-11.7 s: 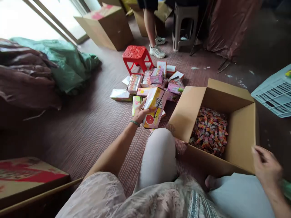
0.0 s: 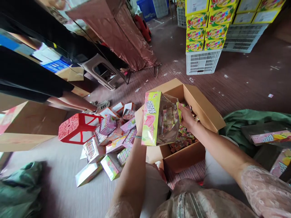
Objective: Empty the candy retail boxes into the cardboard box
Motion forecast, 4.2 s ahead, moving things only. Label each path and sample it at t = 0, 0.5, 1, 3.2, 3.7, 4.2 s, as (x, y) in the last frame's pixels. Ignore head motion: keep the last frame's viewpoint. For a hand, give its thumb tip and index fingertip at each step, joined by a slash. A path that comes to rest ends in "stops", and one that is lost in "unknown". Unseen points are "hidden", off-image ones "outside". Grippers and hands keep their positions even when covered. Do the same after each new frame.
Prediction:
green and pink guava candy box: (160, 118) (173, 121) (172, 120) (186, 150) (181, 141) (143, 115)
right hand: (176, 102)/(177, 107) (185, 99)/(183, 103) (180, 130)/(180, 122) unknown

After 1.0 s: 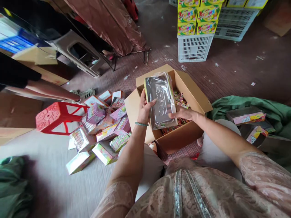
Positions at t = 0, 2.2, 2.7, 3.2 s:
green and pink guava candy box: (161, 101) (173, 125) (169, 118) (130, 95)
left hand: (156, 100)/(147, 87) (168, 127)/(164, 102) (165, 124)/(161, 99) (122, 97)/(107, 86)

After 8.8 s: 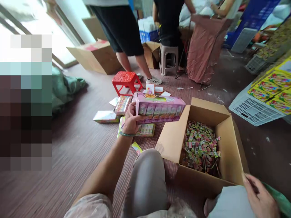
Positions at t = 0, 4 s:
purple candy retail box: (159, 108) (210, 127)
left hand: (145, 114)/(140, 102) (210, 121)/(207, 112)
right hand: (240, 177)/(241, 175) (224, 132)/(218, 126)

